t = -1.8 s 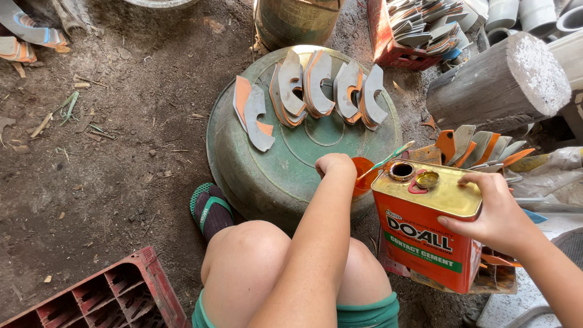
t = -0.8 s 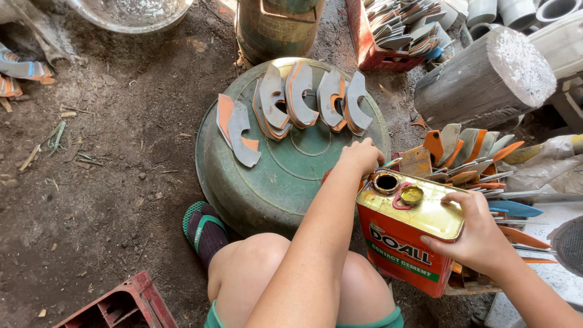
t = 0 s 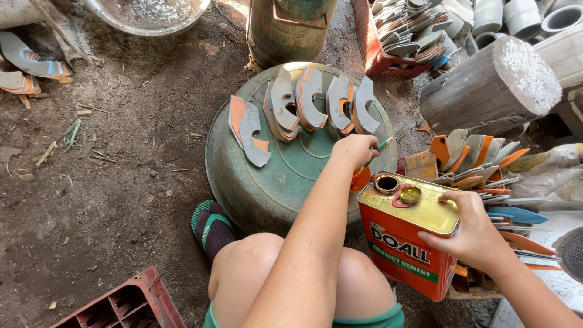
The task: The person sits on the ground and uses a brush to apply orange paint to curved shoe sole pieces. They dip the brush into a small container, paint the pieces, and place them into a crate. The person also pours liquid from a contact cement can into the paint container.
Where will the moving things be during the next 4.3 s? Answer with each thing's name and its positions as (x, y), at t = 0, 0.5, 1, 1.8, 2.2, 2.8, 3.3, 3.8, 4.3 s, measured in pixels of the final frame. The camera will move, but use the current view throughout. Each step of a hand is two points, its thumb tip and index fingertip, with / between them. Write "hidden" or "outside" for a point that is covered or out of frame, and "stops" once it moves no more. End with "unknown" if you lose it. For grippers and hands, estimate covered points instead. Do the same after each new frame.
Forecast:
red contact cement can: (408, 234) (407, 232) (406, 232) (436, 219) (442, 217) (422, 223) (415, 222) (411, 220) (411, 225)
small orange cup: (361, 179) (362, 180) (364, 175) (362, 167) (362, 165) (364, 166) (334, 164) (356, 165) (353, 167)
green and white toothbrush: (379, 149) (382, 145) (380, 145) (371, 133) (368, 129) (382, 131) (379, 127) (364, 134) (351, 152)
left hand: (377, 156)/(374, 151) (381, 153)/(376, 148) (379, 154)/(375, 148) (364, 131)/(360, 132) (376, 133)/(368, 127) (386, 140)/(380, 135) (386, 136)/(374, 132) (373, 142)/(359, 133) (350, 152)/(350, 147)
right hand: (421, 235)/(445, 194) (418, 233)/(442, 193) (419, 235)/(443, 197) (466, 226)/(491, 187) (470, 224)/(492, 183) (442, 226)/(464, 185) (433, 225)/(455, 185) (431, 225)/(451, 182) (427, 227)/(450, 187)

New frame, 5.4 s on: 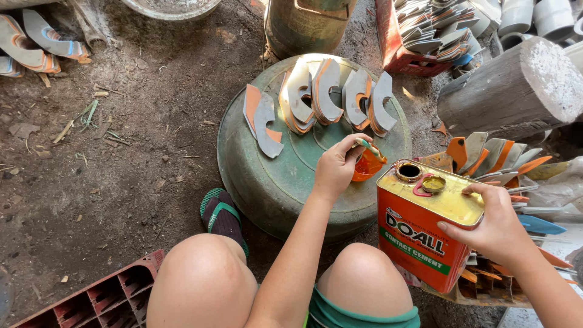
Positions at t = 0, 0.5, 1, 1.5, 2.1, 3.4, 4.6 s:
red contact cement can: (425, 226) (423, 223) (433, 231) (529, 315) outside outside hidden
green and white toothbrush: (370, 149) (369, 149) (364, 152) (351, 161) (369, 166) stops
grey curved sole piece: (263, 125) (263, 125) (263, 125) (263, 125) (263, 125) (263, 125) (273, 138)
left hand: (362, 148)/(367, 137) (361, 148)/(367, 140) (359, 153)/(363, 142) (346, 168)/(340, 149) (467, 236)/(478, 221) outside (303, 112)/(301, 98)
right hand: (444, 228)/(471, 189) (439, 223)/(466, 183) (454, 245)/(485, 206) outside outside outside (362, 192)/(373, 147)

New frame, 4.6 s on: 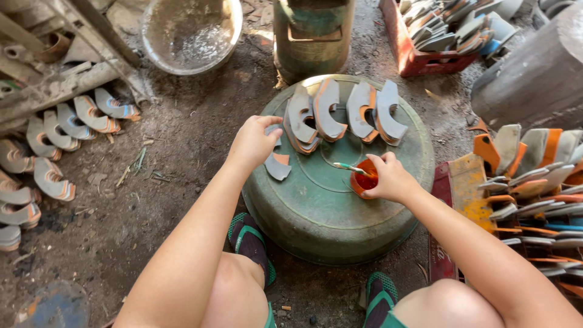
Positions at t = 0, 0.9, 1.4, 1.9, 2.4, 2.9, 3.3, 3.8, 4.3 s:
grey curved sole piece: (274, 157) (279, 154) (308, 153) (303, 173) (323, 181) (323, 175) (306, 187) (330, 160) (335, 178)
orange curved sole piece: hidden (259, 136) (300, 156) (291, 175) (294, 200) stops
grey curved sole piece: hidden hidden hidden hidden (267, 190) (278, 176) (293, 179) (318, 222) (334, 202)
left hand: (279, 131)/(278, 119) (252, 148)/(249, 137) (304, 172)/(307, 174) (295, 190)/(298, 184) (271, 192)/(265, 187) (271, 180)/(277, 182) (289, 178)/(285, 174) (326, 189)/(325, 173) (328, 186)/(344, 190)
right hand: (362, 197)/(368, 152) (274, 175)/(286, 165) (304, 194)/(307, 187) (307, 204)/(310, 196) (317, 206)/(327, 193) (328, 198)/(331, 193) (317, 200)/(304, 189) (346, 167)/(341, 161) (364, 162)/(356, 157)

